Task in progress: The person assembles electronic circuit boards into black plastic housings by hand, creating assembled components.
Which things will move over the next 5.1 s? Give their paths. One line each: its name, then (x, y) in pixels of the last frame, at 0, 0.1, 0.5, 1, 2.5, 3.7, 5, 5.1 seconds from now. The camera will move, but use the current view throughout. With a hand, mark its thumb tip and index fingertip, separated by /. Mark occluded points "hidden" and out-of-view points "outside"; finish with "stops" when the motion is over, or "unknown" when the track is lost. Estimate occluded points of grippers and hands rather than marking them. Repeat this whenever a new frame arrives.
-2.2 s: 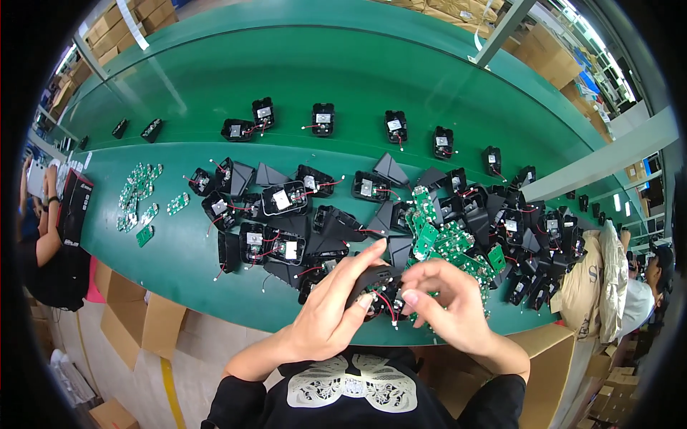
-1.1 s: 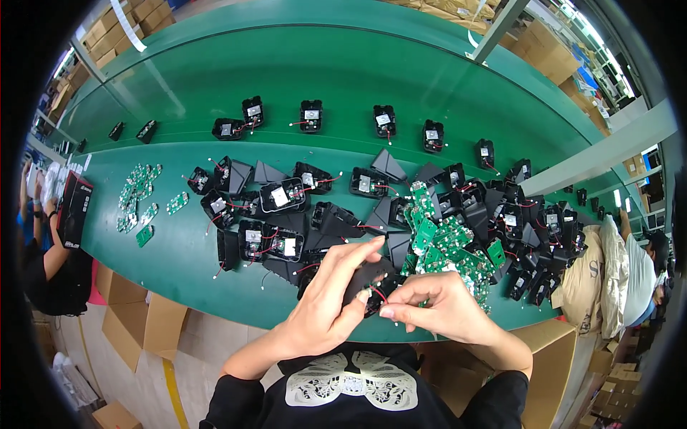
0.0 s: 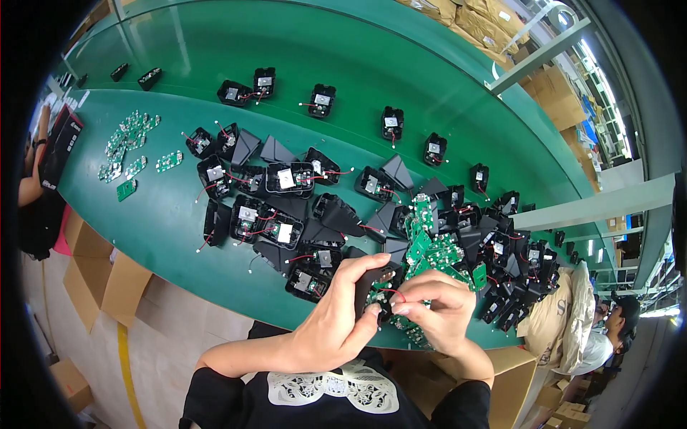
black plastic housing with circuit board: (375, 292) (378, 293) (386, 294) (390, 297) (389, 309) (393, 310) (385, 288) (383, 287)
left hand: (374, 313)/(378, 256) (378, 314)/(376, 257) (387, 316)/(378, 260) (387, 323)/(389, 267) (390, 323)/(397, 292) (401, 312)/(394, 304) (362, 296)/(395, 251) (363, 300)/(394, 249)
right hand: (389, 310)/(391, 297) (389, 308)/(403, 302) (379, 313)/(403, 303) (384, 316)/(404, 311) (390, 320)/(406, 308) (390, 318)/(412, 310) (392, 289)/(405, 268) (390, 291)/(403, 275)

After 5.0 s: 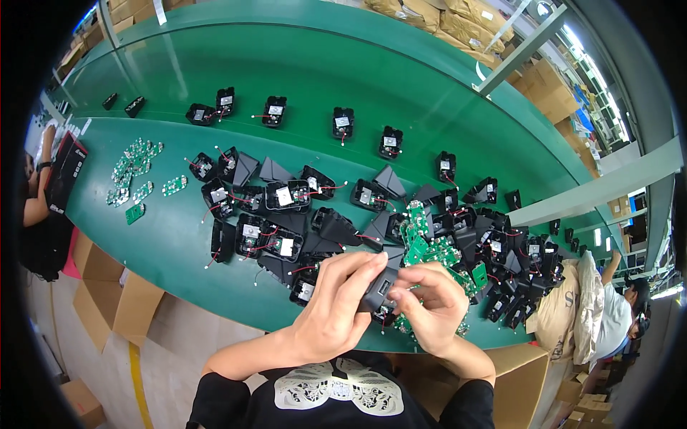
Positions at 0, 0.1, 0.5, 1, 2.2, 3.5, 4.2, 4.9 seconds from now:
black plastic housing with circuit board: (380, 290) (379, 289) (376, 299) (375, 301) (377, 299) (470, 245) (160, 102) (145, 105)
black plastic housing: (225, 101) (225, 101) (225, 101) (225, 101) (225, 101) (225, 101) (225, 101) (141, 79)
black plastic housing: (274, 112) (274, 112) (274, 112) (274, 112) (274, 112) (274, 112) (274, 112) (289, 107)
left hand: (360, 300)/(383, 253) (362, 304)/(382, 252) (371, 325)/(389, 260) (370, 324)/(382, 262) (374, 319)/(381, 255) (355, 260)/(357, 222) (155, 95)/(158, 103) (206, 119)/(195, 88)
right hand: (388, 291)/(398, 270) (387, 293)/(397, 277) (382, 311)/(383, 304) (383, 309)/(385, 301) (393, 315)/(389, 302) (461, 257)/(481, 222) (334, 186)/(333, 152) (237, 127)/(243, 107)

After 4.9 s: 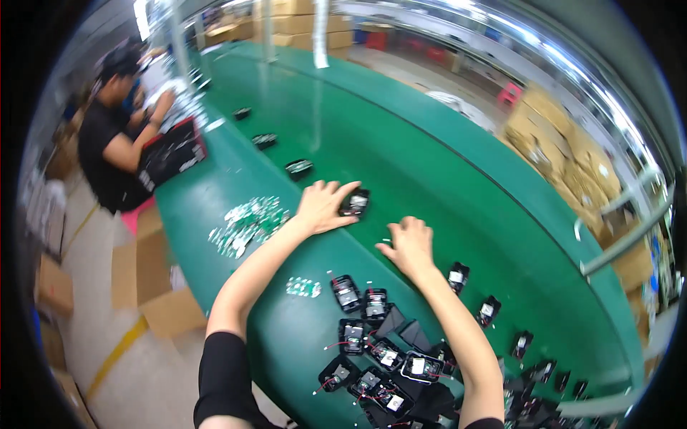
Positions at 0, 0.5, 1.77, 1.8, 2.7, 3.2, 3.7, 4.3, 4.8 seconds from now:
black plastic housing: (355, 203) (375, 203) outside outside outside hidden hidden hidden hidden
black plastic housing: (432, 253) (443, 255) outside outside outside hidden hidden hidden hidden
black plastic housing: (488, 311) (488, 311) (488, 311) (488, 311) (488, 311) (488, 311) (488, 311) (520, 327) (487, 403)
black plastic housing: (522, 344) (522, 344) (522, 344) (522, 344) (522, 344) (522, 344) (522, 344) (492, 342) (509, 333)
left hand: (354, 221)/(357, 182) (381, 216)/(375, 184) outside outside outside outside/(597, 424) (486, 325)/(500, 279) (509, 343)/(520, 306) (469, 414)/(499, 385)
right hand: (382, 247)/(395, 229) (429, 263)/(445, 233) outside outside outside unknown

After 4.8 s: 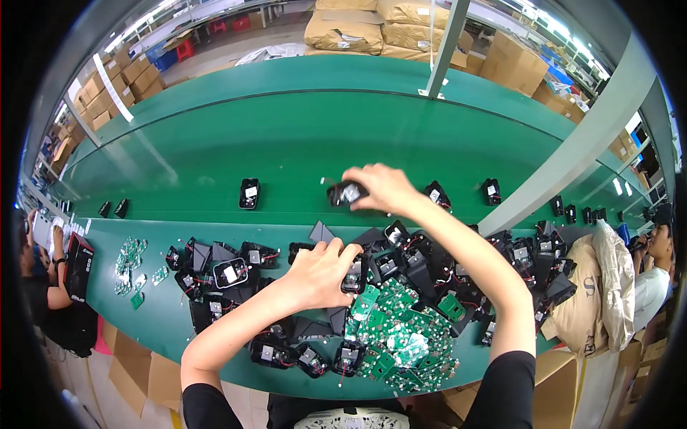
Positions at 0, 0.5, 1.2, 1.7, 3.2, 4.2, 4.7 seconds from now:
black plastic housing: (249, 193) (249, 193) (249, 193) (249, 193) (500, 260) (381, 281) (347, 354)
black plastic housing: (352, 273) (381, 266) (515, 294) hidden hidden hidden hidden
black plastic housing: (346, 194) (533, 260) (574, 267) (573, 263) hidden hidden hidden
black plastic housing: (437, 195) (437, 195) (437, 195) (437, 195) (556, 247) hidden hidden
black plastic housing: hidden (524, 204) (524, 204) (524, 204) (524, 204) (521, 233) (518, 254)
left hand: (350, 294)/(356, 247) (383, 295)/(381, 232) (502, 317)/(537, 271) (417, 225)/(420, 180) (487, 281)/(495, 233) (365, 231)/(402, 248) (321, 310)/(356, 333)
right hand: (355, 208)/(349, 178) (521, 274)/(536, 236) (570, 263)/(582, 263) (572, 257)/(584, 249) (552, 250)/(569, 238) (515, 199)/(519, 187) (518, 259)/(525, 239)

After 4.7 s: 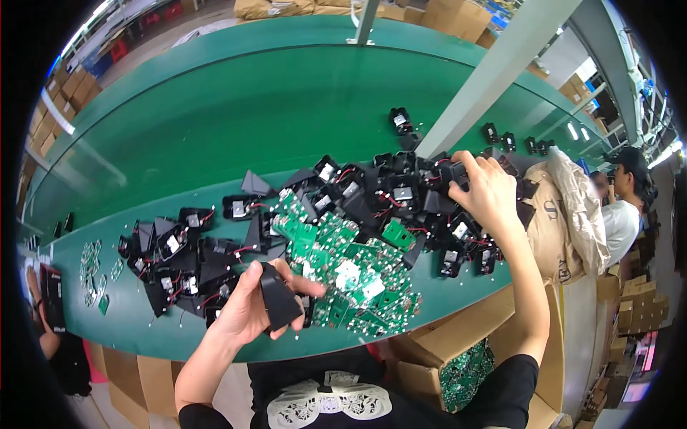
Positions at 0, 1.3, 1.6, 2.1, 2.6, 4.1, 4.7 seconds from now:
black plastic housing: (278, 297) (271, 313) (273, 317) (277, 316) (280, 317) (291, 328) (293, 327)
left hand: (247, 257)/(291, 278) (290, 337)/(268, 286) (291, 340)/(269, 290) (296, 339)/(273, 289) (279, 340)/(254, 279) (294, 335)/(292, 288) (291, 330)/(288, 285)
right hand: (458, 181)/(461, 159) (315, 341)/(315, 303) (313, 345)/(316, 307) (315, 347)/(321, 309) (301, 341)/(313, 308) (313, 338)/(304, 332) (317, 331)/(305, 329)

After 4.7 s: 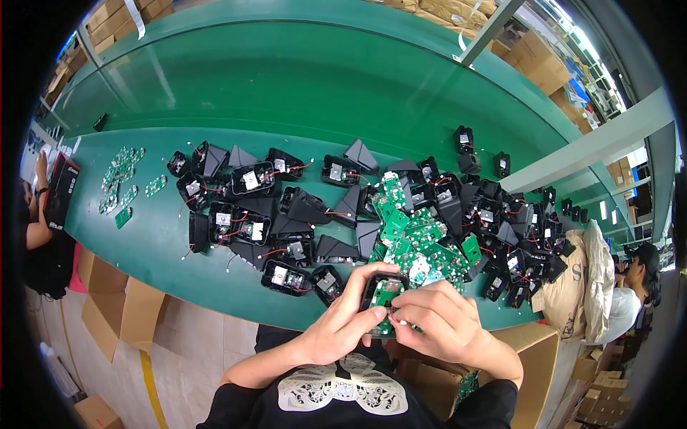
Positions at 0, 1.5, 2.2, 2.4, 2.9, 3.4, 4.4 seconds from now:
black plastic housing: (383, 302) (371, 294) (383, 301) (379, 293) (377, 299) (387, 301) (372, 289)
green circuit board: (384, 300) (370, 292) (387, 291) (392, 291) (377, 297) (387, 300) hidden
left hand: (380, 305)/(386, 261) (369, 305)/(376, 255) (363, 307)/(390, 265) (365, 302)/(380, 254) (377, 313)/(371, 258) (384, 322)/(380, 265) (369, 300)/(369, 257)
right hand: (402, 311)/(402, 307) (396, 303)/(391, 279) (389, 336)/(385, 333) (390, 329)/(388, 324) (385, 311)/(389, 303) (396, 310)/(395, 306) (389, 302)/(394, 284)

